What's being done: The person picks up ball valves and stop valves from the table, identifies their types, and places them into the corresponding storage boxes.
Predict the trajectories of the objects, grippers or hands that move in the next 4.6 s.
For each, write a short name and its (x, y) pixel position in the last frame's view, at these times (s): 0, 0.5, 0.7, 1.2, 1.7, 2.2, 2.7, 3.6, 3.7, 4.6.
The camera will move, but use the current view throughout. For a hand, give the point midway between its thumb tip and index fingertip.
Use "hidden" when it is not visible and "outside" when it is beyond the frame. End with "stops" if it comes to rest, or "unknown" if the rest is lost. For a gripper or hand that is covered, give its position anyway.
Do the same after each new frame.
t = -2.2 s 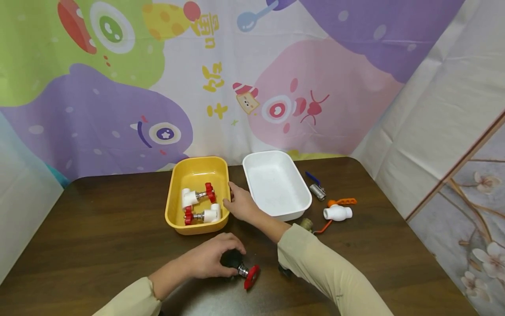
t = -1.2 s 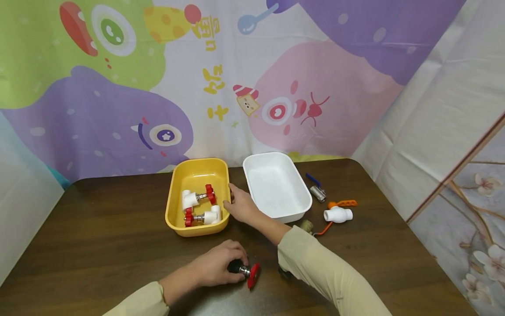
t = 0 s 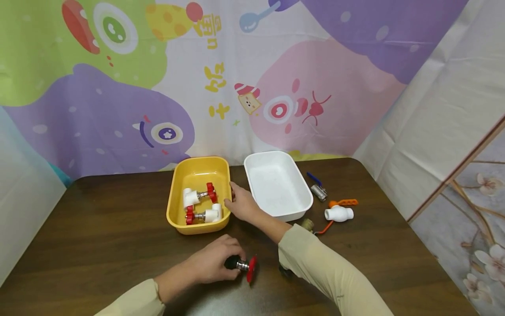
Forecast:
black stop valve with red handwheel: (241, 265) (231, 252) (226, 242) (214, 218) (206, 200) (202, 188) (197, 178) (197, 175) stops
left hand: (239, 261) (232, 248) (228, 240) (217, 219) (210, 201) (205, 188) (199, 180) (198, 176) stops

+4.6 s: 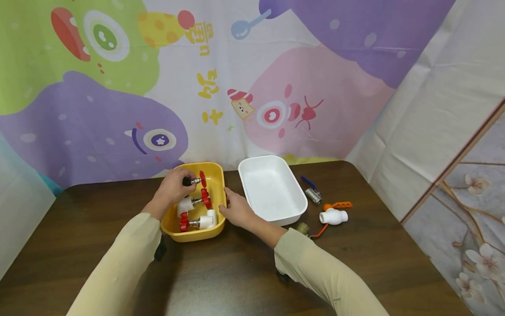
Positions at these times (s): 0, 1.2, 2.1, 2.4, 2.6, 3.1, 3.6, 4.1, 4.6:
black stop valve with red handwheel: (194, 181) (199, 183) (201, 185) (202, 188) (203, 188) (202, 189) (202, 189) (197, 190) (197, 190)

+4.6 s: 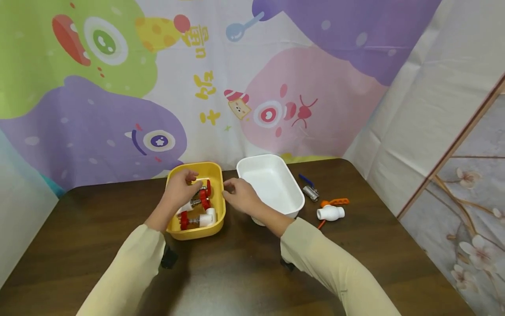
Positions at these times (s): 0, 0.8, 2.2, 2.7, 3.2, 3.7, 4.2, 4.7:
steel ball valve with blue lever: (310, 191) (310, 191) (310, 191) (310, 191) (310, 191) (301, 186) stops
left hand: (201, 178) (217, 183) (239, 188) (244, 191) (246, 193) stops
right hand: (223, 186) (250, 176) (289, 175) (295, 177) (302, 181) (305, 184) (304, 186) (302, 188)

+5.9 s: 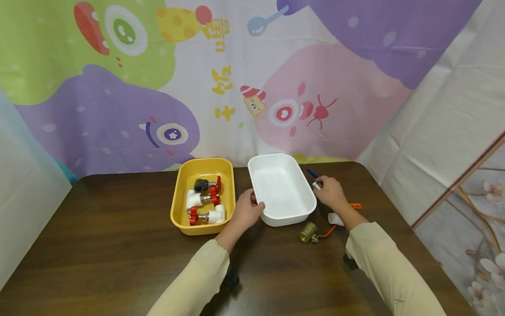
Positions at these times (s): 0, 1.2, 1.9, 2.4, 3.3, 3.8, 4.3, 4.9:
steel ball valve with blue lever: (317, 184) (314, 171) (306, 170) (301, 172) (293, 174) (287, 177) (281, 180) (276, 183)
right hand: (311, 184) (307, 171) (299, 171) (294, 172) (286, 174) (281, 177) (275, 181) (270, 184)

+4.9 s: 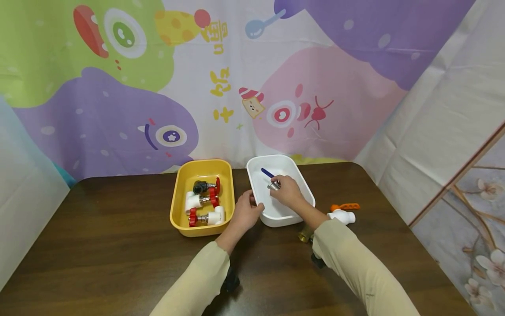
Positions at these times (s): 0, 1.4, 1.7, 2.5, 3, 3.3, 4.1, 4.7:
steel ball valve with blue lever: (275, 183) (268, 191) (267, 192) stops
right hand: (269, 185) (263, 192) (262, 194) stops

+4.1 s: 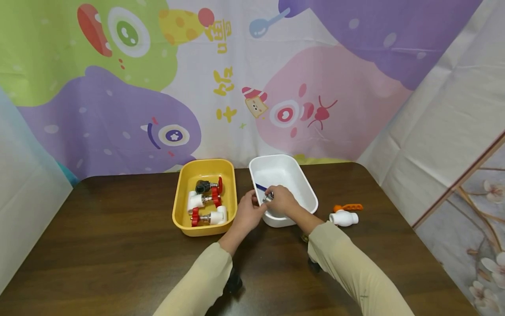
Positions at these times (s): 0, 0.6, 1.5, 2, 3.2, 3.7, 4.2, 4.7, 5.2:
right hand: (263, 198) (262, 198) (266, 194) (272, 189) (297, 183) (311, 185) (323, 194) (325, 201) (326, 209)

